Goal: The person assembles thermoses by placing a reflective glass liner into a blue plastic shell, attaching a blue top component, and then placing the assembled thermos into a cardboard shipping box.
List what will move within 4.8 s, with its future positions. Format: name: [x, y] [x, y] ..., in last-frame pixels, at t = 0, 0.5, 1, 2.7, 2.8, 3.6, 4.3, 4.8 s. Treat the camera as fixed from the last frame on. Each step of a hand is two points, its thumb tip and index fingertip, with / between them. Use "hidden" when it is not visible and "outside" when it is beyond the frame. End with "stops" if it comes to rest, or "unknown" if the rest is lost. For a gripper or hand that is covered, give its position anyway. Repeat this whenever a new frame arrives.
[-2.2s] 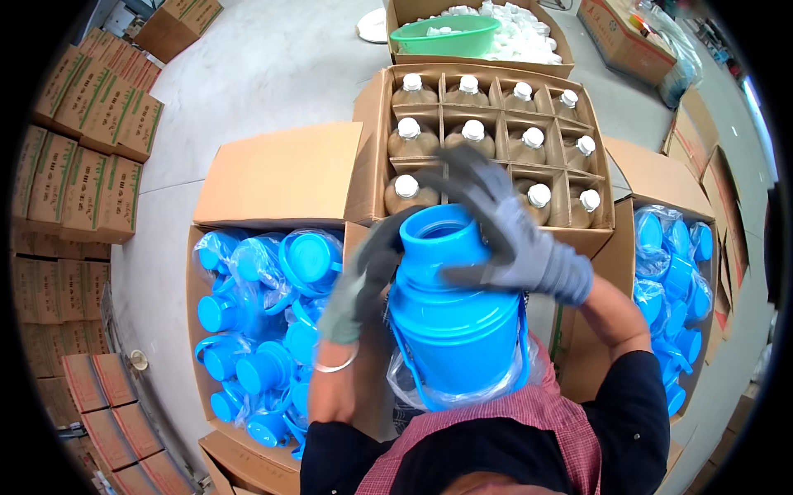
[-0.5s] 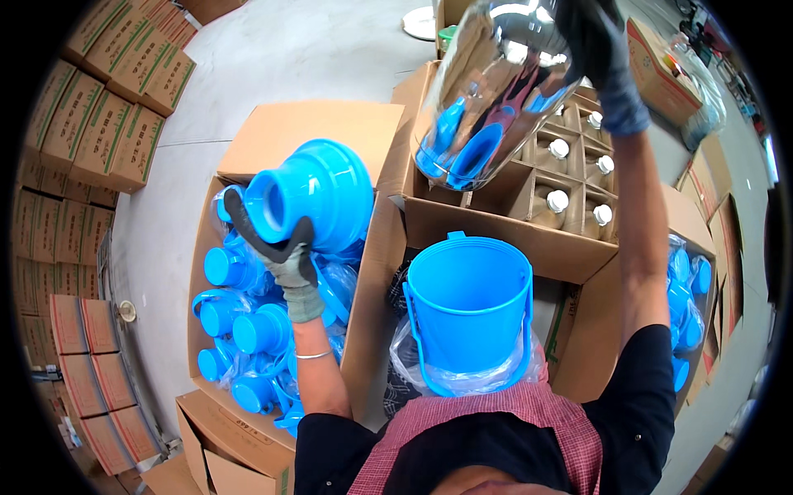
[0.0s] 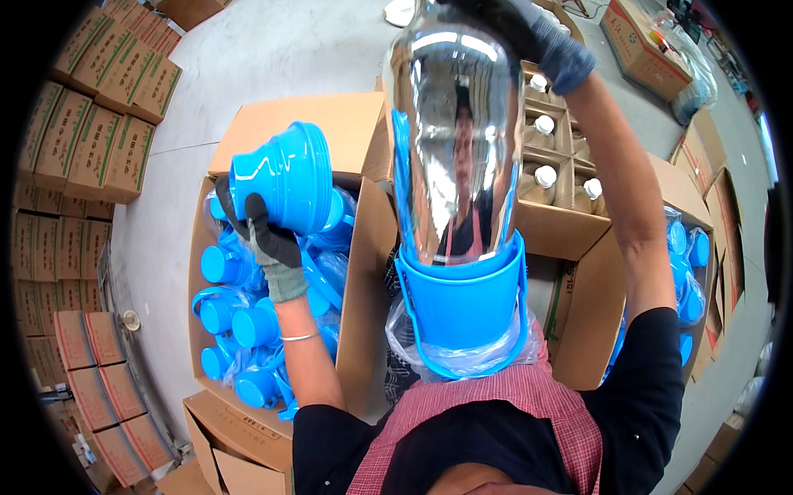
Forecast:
blue thermos shell with handles: [461, 309] [461, 309] [461, 309] [456, 320] [457, 321] [530, 372] [534, 365] [513, 388]
blue thermos top with spout: [285, 179] [385, 141] [451, 199] [450, 235] [451, 238] [563, 266] [580, 273] [560, 294]
silver glass liner with white stopper: [456, 142] [455, 228] [464, 259] [441, 179] [440, 181] hidden hidden hidden
left hand: [243, 200]/[236, 176] [326, 119]/[369, 108] [421, 165]/[423, 145] [408, 219]/[416, 202] [409, 218]/[420, 202] [496, 374]/[515, 359] [510, 360]/[508, 331] [447, 332]/[470, 336]
right hand: [441, 30]/[421, 4] [447, 179]/[443, 147] [484, 158]/[457, 133] [480, 218]/[466, 161] [488, 219]/[472, 164] [577, 241]/[557, 184] [586, 256]/[568, 199] [581, 277]/[557, 216]

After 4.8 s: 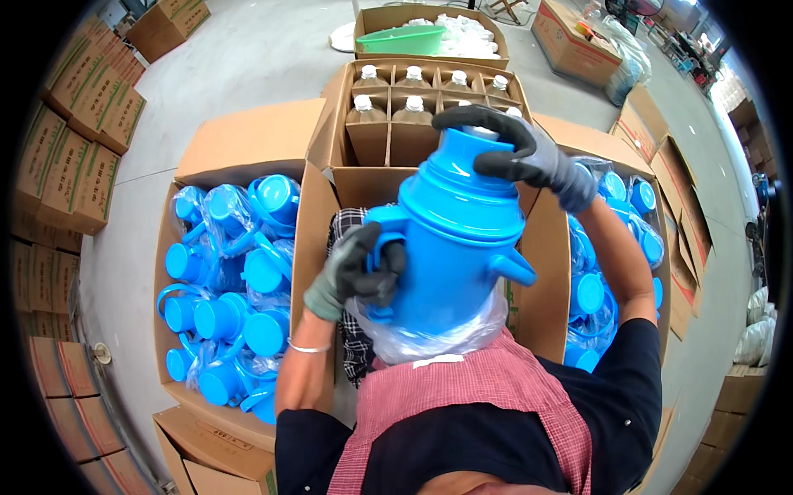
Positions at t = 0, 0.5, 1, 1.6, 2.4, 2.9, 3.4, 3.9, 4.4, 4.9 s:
blue thermos shell with handles: [444, 278] [433, 274] [437, 268] [441, 272] [427, 274] [470, 293] [432, 273] [405, 249] [395, 245] [239, 248]
blue thermos top with spout: [466, 186] [453, 188] [461, 180] [455, 187] [419, 203] [486, 237] [335, 184] [292, 282] [324, 313] [308, 336]
silver glass liner with white stopper: hidden hidden hidden hidden [413, 168] [460, 242] hidden hidden hidden hidden
left hand: [376, 243]/[400, 251] [355, 242]/[398, 258] [391, 246]/[422, 258] [389, 258]/[412, 268] [438, 339]/[457, 321] [451, 374]/[473, 355] [411, 233]/[429, 208] [295, 265]/[288, 245] [321, 276]/[314, 251] [300, 332]/[283, 317]
right hand: [475, 161]/[447, 125] [473, 173]/[423, 137] [456, 157]/[427, 123] [453, 168]/[423, 147] [434, 134]/[383, 97] [597, 214]/[466, 149] [496, 262]/[492, 230] [455, 139]/[441, 85] [456, 164]/[446, 141] [197, 138]/[190, 128]

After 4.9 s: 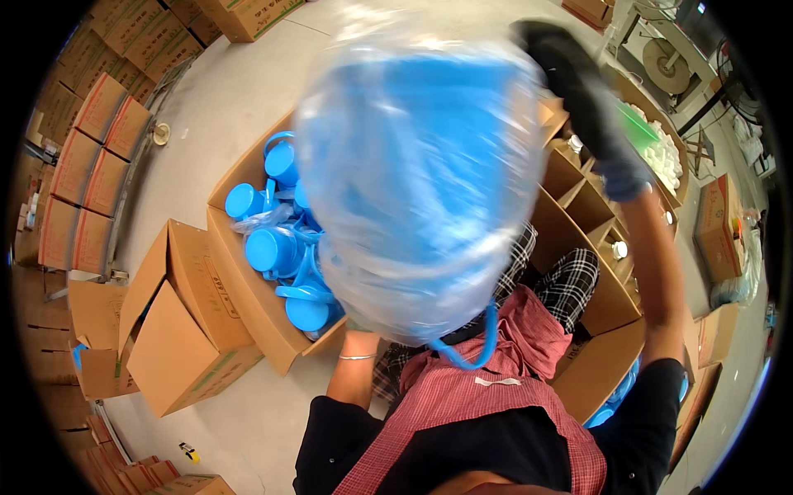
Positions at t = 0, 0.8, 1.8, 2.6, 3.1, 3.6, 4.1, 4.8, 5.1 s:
blue thermos shell with handles: [419, 167] [353, 194] [330, 202] [369, 186] stops
blue thermos top with spout: [415, 291] [336, 273] [294, 161] [369, 161] [375, 170] stops
silver glass liner with white stopper: hidden [327, 321] [282, 162] [336, 158] [371, 157] stops
blue thermos shell with handles: [345, 158] [345, 158] [345, 158] [345, 158] [345, 158] [335, 146] [403, 76] [547, 297] [620, 311]
blue thermos top with spout: [338, 143] [338, 143] [338, 143] [338, 143] [338, 143] [348, 120] [378, 57] [590, 245] [652, 261]
blue thermos cup cap: [283, 162] [283, 162] [283, 162] [283, 162] [283, 162] [351, 98] [441, 25] [662, 222] [749, 261]
left hand: [398, 277]/[394, 253] [341, 297]/[335, 282] [374, 203]/[372, 201] [353, 193]/[354, 205] [382, 120]/[353, 105] [337, 117]/[319, 103] outside [661, 131]/[671, 149] [649, 130]/[667, 149]
right hand: [534, 68]/[513, 46] [347, 120]/[363, 117] [307, 175]/[288, 104] [368, 156]/[379, 131] [381, 256]/[382, 223] [477, 250]/[477, 223] [507, 218]/[517, 176] [524, 359]/[549, 319] [661, 267]/[657, 228]

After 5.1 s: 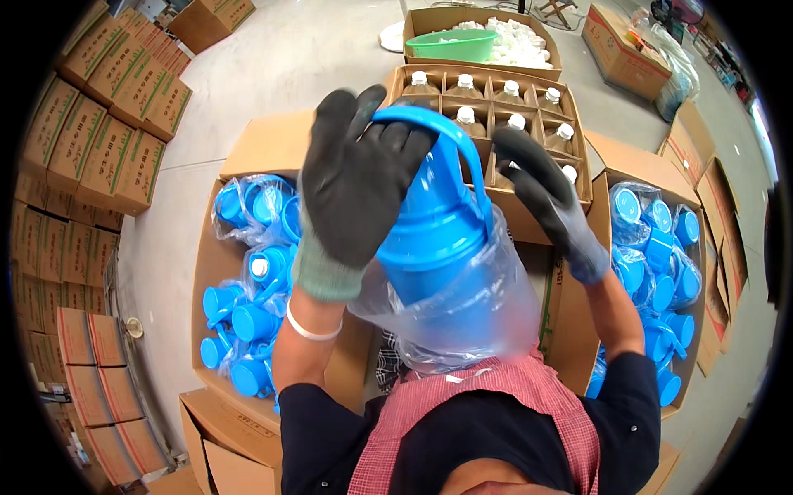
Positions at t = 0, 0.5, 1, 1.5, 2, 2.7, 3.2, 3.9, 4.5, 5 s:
blue thermos top with spout: [431, 225] [446, 211] [453, 194] [448, 198] [461, 196] [449, 192] [450, 138] [411, 117] [348, 144] [334, 153]
blue thermos cup cap: [428, 171] [438, 160] [288, 155] [259, 256] [266, 254] stops
silver glass liner with white stopper: [467, 123] [467, 123] [467, 123] [467, 123] [467, 123] [467, 123] [467, 121] [468, 118] [483, 49] [460, 102]
left hand: [319, 113]/[374, 91] [345, 204]/[360, 175] [316, 162]/[262, 149] [265, 260]/[250, 259] [376, 166]/[398, 151] [429, 163]/[424, 145] [452, 155]/[433, 80] [435, 147]/[380, 87] [328, 143]/[298, 136] [309, 156]/[297, 146]
right hand: [518, 183]/[497, 141] [457, 148]/[448, 134] [468, 144]/[458, 98] [506, 271]/[492, 259] [481, 156]/[478, 139] [456, 170]/[447, 123] [461, 153]/[442, 71] [470, 127]/[472, 96] outside [477, 10]/[462, 7]

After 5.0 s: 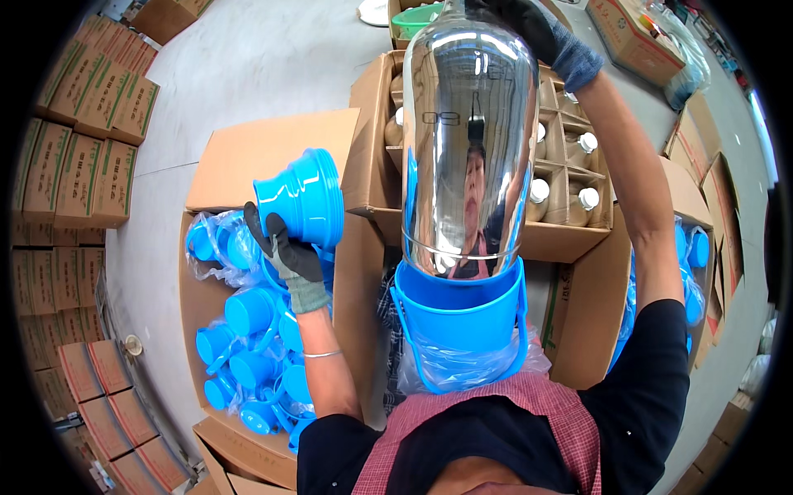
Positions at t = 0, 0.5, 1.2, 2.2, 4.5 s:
blue thermos shell with handles: [461, 328] [461, 328] [461, 328] [454, 345] [519, 331]
blue thermos top with spout: [301, 202] [328, 166] [444, 219] [446, 255] [561, 311]
silver glass liner with white stopper: [468, 148] [441, 214] [459, 283] [438, 204] hidden
left hand: [270, 221]/[254, 201] [282, 166]/[302, 143] [419, 179]/[418, 144] [416, 263]/[400, 216] [536, 426]/[544, 383]
right hand: outside [431, 154]/[406, 127] [494, 164]/[471, 142] [464, 229]/[446, 178] [580, 306]/[568, 256]

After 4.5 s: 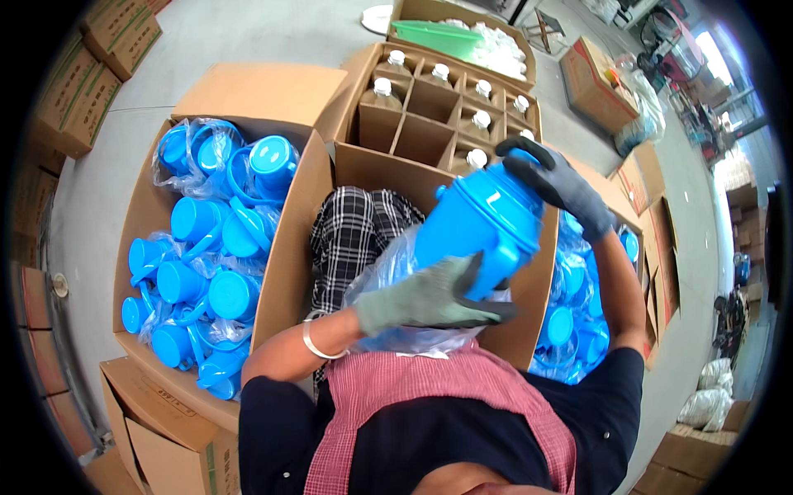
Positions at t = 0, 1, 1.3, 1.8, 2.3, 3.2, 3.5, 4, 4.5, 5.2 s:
blue thermos shell with handles: [456, 257] [452, 265] [442, 320] [479, 298] [414, 273] [370, 248] [328, 248] [160, 202] [158, 241] [167, 219]
blue thermos top with spout: [498, 202] [492, 201] [451, 253] [471, 205] [311, 155] [291, 314] [277, 322] [247, 284] [140, 216] [154, 210]
silver glass liner with white stopper: hidden hidden [469, 219] [487, 152] hidden hidden hidden hidden [128, 219] [151, 210]
left hand: [488, 286]/[489, 249] [464, 317]/[474, 274] [358, 392]/[375, 336] [347, 312]/[384, 311] [364, 234]/[380, 219] [288, 258]/[277, 251] [271, 272]/[263, 265] [189, 290]/[197, 271] [165, 244]/[171, 239] [180, 126]/[165, 126]
right hand: [515, 173]/[503, 148] [507, 167]/[490, 145] [489, 294]/[516, 114] [503, 205]/[492, 106] [492, 153]/[486, 120] [444, 196]/[435, 178] [391, 198]/[379, 171] [238, 171]/[241, 149] [185, 266]/[149, 237] [279, 158]/[273, 123]

